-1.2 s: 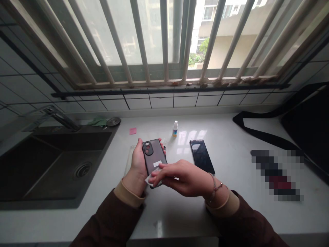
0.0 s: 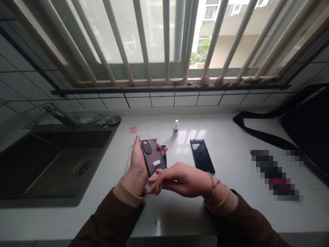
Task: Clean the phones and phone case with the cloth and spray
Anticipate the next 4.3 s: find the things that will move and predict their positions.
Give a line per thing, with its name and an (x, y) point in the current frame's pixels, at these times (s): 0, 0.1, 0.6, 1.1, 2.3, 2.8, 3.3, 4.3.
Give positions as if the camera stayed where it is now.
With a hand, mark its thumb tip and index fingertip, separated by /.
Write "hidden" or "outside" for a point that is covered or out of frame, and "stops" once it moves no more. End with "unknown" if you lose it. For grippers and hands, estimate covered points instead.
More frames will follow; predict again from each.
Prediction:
black-rimmed translucent phone case: (154, 160) (154, 160) (165, 168) (167, 173) (155, 150) (167, 159) (145, 146) (175, 159)
small gray cleaning cloth: (153, 180) (156, 189) (176, 140) (167, 146) (161, 180) (176, 139) (158, 158) (176, 152)
left hand: (139, 137)/(155, 140) (138, 137)/(155, 139) (158, 142)/(171, 144) (164, 144)/(168, 144) (139, 133)/(159, 132) (157, 138)/(172, 139) (128, 137)/(143, 130) (168, 143)/(170, 144)
right hand: (162, 189)/(156, 198) (167, 186)/(163, 194) (181, 141)/(175, 139) (173, 150)/(164, 149) (167, 167)/(162, 173) (182, 141)/(175, 139) (167, 162)/(159, 166) (178, 146)/(174, 148)

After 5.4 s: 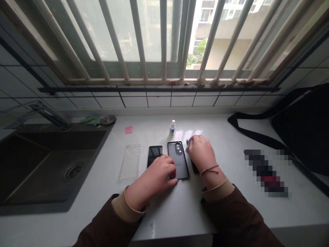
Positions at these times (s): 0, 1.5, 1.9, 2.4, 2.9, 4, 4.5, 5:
small gray cleaning cloth: (189, 143) (200, 137) (192, 139) (170, 140) (164, 154) (170, 142) (165, 165) (176, 137)
gray phone with barcode sticker: (196, 159) (197, 154) (187, 163) (178, 161) (163, 145) (173, 153) (163, 147) (173, 155)
left hand: (178, 182)/(175, 178) (201, 169)/(195, 157) (195, 164)/(195, 156) (170, 143)/(183, 140) (152, 136)/(170, 135) (164, 141)/(177, 140) (154, 137)/(170, 137) (168, 141)/(180, 143)
right hand: (192, 140)/(191, 143) (204, 131)/(200, 132) (197, 130)/(192, 132) (174, 146)/(166, 145) (168, 162)/(160, 166) (174, 149)/(165, 149) (172, 160)/(166, 165) (183, 139)/(176, 137)

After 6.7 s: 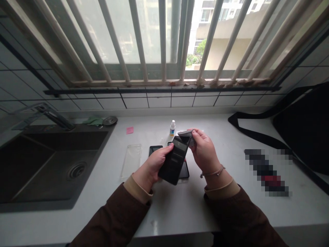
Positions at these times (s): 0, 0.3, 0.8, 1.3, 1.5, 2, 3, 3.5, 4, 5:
small gray cleaning cloth: (187, 137) (182, 135) (169, 150) (174, 145) (173, 145) (166, 157) (177, 138) (174, 139) (170, 164) (172, 137)
gray phone with barcode sticker: (174, 158) (171, 154) (148, 140) (145, 141) (146, 143) (141, 143) (167, 166) (169, 161) (170, 160) (171, 159)
left hand: (174, 145)/(181, 152) (168, 141)/(176, 144) (139, 134)/(151, 131) (147, 133)/(147, 133) (150, 133)/(147, 134) (136, 131)/(144, 137) (176, 143)/(180, 159) (172, 140)/(175, 150) unknown
right hand: (192, 130)/(189, 131) (188, 132)/(183, 132) (174, 146)/(168, 149) (179, 137)/(176, 138) (175, 139)/(170, 139) (173, 144)/(165, 145) (182, 138)/(175, 136) (180, 141)/(172, 139) (173, 155)/(165, 161) (176, 144)/(169, 134)

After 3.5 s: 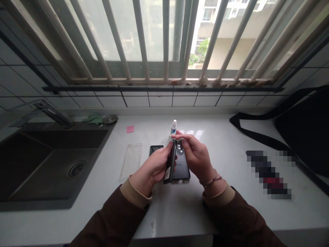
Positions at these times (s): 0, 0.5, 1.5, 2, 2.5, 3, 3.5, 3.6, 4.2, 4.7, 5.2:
small gray cleaning cloth: (177, 139) (173, 165) (174, 137) (160, 160) (190, 132) (159, 161) (189, 134) (182, 135) (172, 169) (173, 154) (181, 149)
gray phone with barcode sticker: (170, 161) (171, 161) (173, 160) (157, 146) (170, 161) (158, 147) (167, 156) (170, 160) (149, 142) (161, 150) (180, 157)
right hand: (183, 141)/(174, 139) (175, 155)/(167, 161) (178, 144)/(171, 134) (167, 169)/(152, 169) (194, 135)/(187, 129) (168, 170)/(155, 171) (194, 134)/(186, 130) (186, 139)/(179, 132) (173, 157)/(169, 167) (178, 145)/(171, 150) (181, 141)/(177, 145)

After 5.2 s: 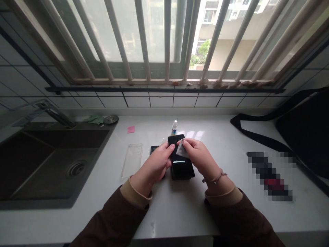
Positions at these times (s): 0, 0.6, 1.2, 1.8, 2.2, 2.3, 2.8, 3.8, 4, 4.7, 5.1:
small gray cleaning cloth: (181, 150) (197, 147) (196, 149) (195, 148) (199, 141) (200, 137) (184, 132) stops
gray phone with barcode sticker: (180, 157) (197, 154) stops
left hand: (178, 145)/(180, 142) (187, 157)/(186, 153) (195, 178)/(198, 176) (194, 177)/(201, 178) (194, 177)/(199, 178) (194, 178)/(199, 179) (197, 184)/(198, 180) (181, 157)/(176, 160) (176, 157)/(170, 157) (176, 157)/(172, 145) (178, 158)/(173, 145)
right hand: (182, 142)/(177, 145) (197, 142)/(193, 145) (197, 143)/(194, 147) (198, 144)/(196, 146) (201, 139)/(200, 142) (202, 136)/(199, 138) (187, 128)/(184, 126) (189, 143)/(196, 141) (188, 149)/(195, 144) (189, 151)/(197, 145) (190, 149)/(199, 144)

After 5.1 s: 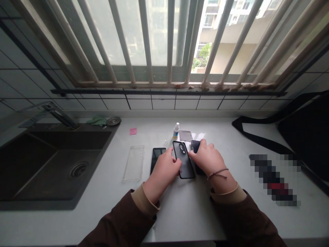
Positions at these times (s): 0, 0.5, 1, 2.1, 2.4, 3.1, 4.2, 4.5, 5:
black-rimmed translucent phone case: (184, 160) (184, 159) (185, 158) (189, 156) (191, 153) (189, 147) (191, 154) (189, 161) (189, 164)
gray phone with barcode sticker: (199, 158) (188, 159) (186, 157) (189, 155) (191, 151) (190, 147) (191, 153) (189, 160) (189, 163)
left hand: (180, 160)/(175, 147) (181, 161)/(182, 153) (186, 158)/(185, 151) (188, 153)/(188, 158) (196, 162)/(196, 158) (193, 156)/(191, 157) (191, 156)/(189, 164) (181, 151)/(181, 163) (168, 156)/(161, 150)
right hand: (192, 151)/(201, 146) (183, 154)/(190, 146) (182, 150)/(187, 146) (198, 134)/(192, 139) (203, 133)/(195, 136) (204, 130)/(192, 136) (201, 130)/(192, 140) (191, 136)/(186, 145) (190, 140)/(186, 147)

